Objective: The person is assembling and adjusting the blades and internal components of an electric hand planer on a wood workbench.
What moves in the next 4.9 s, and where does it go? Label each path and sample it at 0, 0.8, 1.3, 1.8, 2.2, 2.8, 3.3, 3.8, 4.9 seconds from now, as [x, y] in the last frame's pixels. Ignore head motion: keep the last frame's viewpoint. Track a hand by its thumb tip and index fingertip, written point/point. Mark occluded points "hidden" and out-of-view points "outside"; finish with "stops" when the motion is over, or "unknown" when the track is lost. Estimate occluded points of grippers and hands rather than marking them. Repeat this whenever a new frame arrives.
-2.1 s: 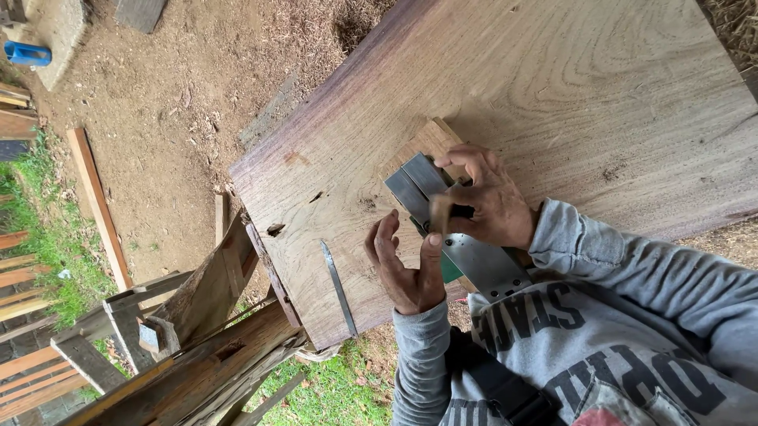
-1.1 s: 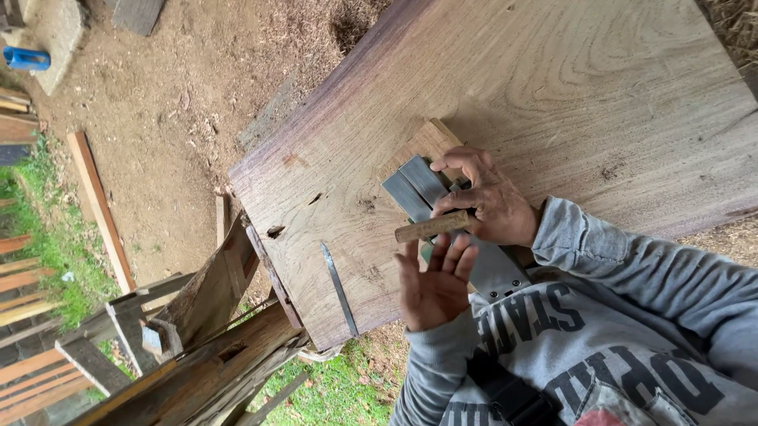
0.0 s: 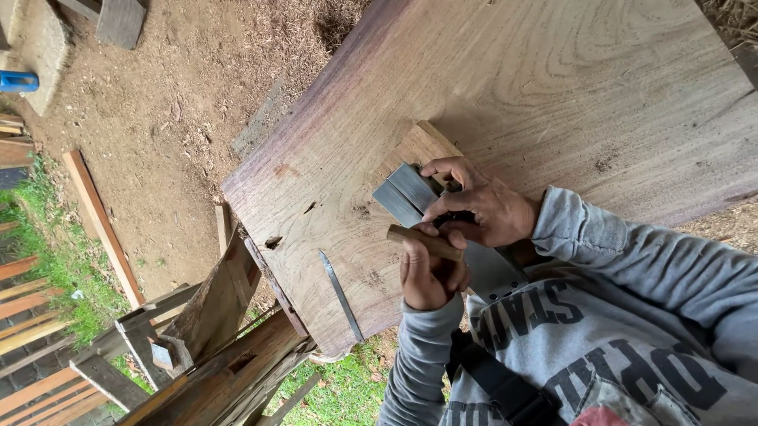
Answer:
wooden-handled T-wrench: [425, 243] [406, 257] [420, 247] [416, 248] [434, 262] [430, 253] [435, 266] stops
green and silver electric hand planer: [456, 239] [453, 242] [455, 243] [459, 243] [472, 258] stops
left hand: [402, 241]/[432, 231] [382, 254]/[417, 245] [424, 249]/[404, 233] [438, 263]/[397, 255] [434, 281]/[417, 256] [438, 275]/[442, 256] [441, 282]/[425, 259] [440, 267]/[399, 256] [436, 259]/[382, 248]
right hand: [448, 233]/[430, 221] [431, 242]/[424, 229] [431, 242]/[432, 231] [432, 243]/[434, 232] [441, 261]/[416, 226] [443, 263]/[437, 251] [443, 260]/[438, 252] [441, 261]/[443, 247] [446, 265]/[443, 246]

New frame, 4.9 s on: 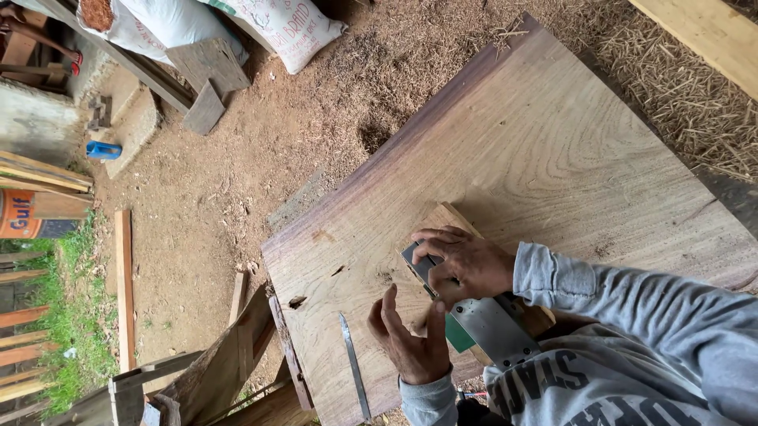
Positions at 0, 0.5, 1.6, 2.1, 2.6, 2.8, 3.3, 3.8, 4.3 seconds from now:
left hand: [439, 303]/[393, 289] [438, 303]/[392, 287] [445, 306]/[403, 285] [444, 307]/[403, 289] [447, 308]/[402, 292] [462, 314]/[423, 295] [461, 307]/[431, 286] [405, 334]/[417, 308] [412, 314]/[431, 301]
right hand: [447, 312]/[446, 296] [447, 308]/[447, 294] [446, 311]/[445, 297] [449, 311]/[444, 296] [446, 320]/[444, 303] [441, 315]/[444, 300] [440, 314]/[442, 299] [438, 310]/[439, 299] [446, 310]/[430, 305]

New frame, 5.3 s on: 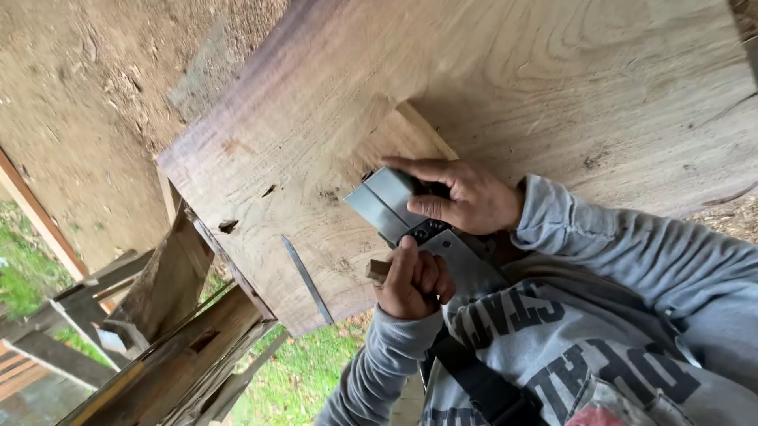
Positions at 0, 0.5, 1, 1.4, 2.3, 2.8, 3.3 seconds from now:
wooden-handled T-wrench: [391, 273] [398, 268] [401, 276] [407, 265] [406, 264] [410, 267] [415, 261]
left hand: [397, 241]/[408, 281] [409, 241]/[421, 279] [368, 256]/[419, 281] [371, 243]/[419, 266] [428, 232]/[437, 269] [383, 246]/[428, 271] [387, 239]/[431, 254]
right hand: [411, 212]/[386, 161] [420, 207]/[396, 159] [446, 206]/[427, 177] [446, 211]/[426, 185] [444, 217]/[426, 191] [449, 215]/[429, 186] [451, 218]/[427, 189]

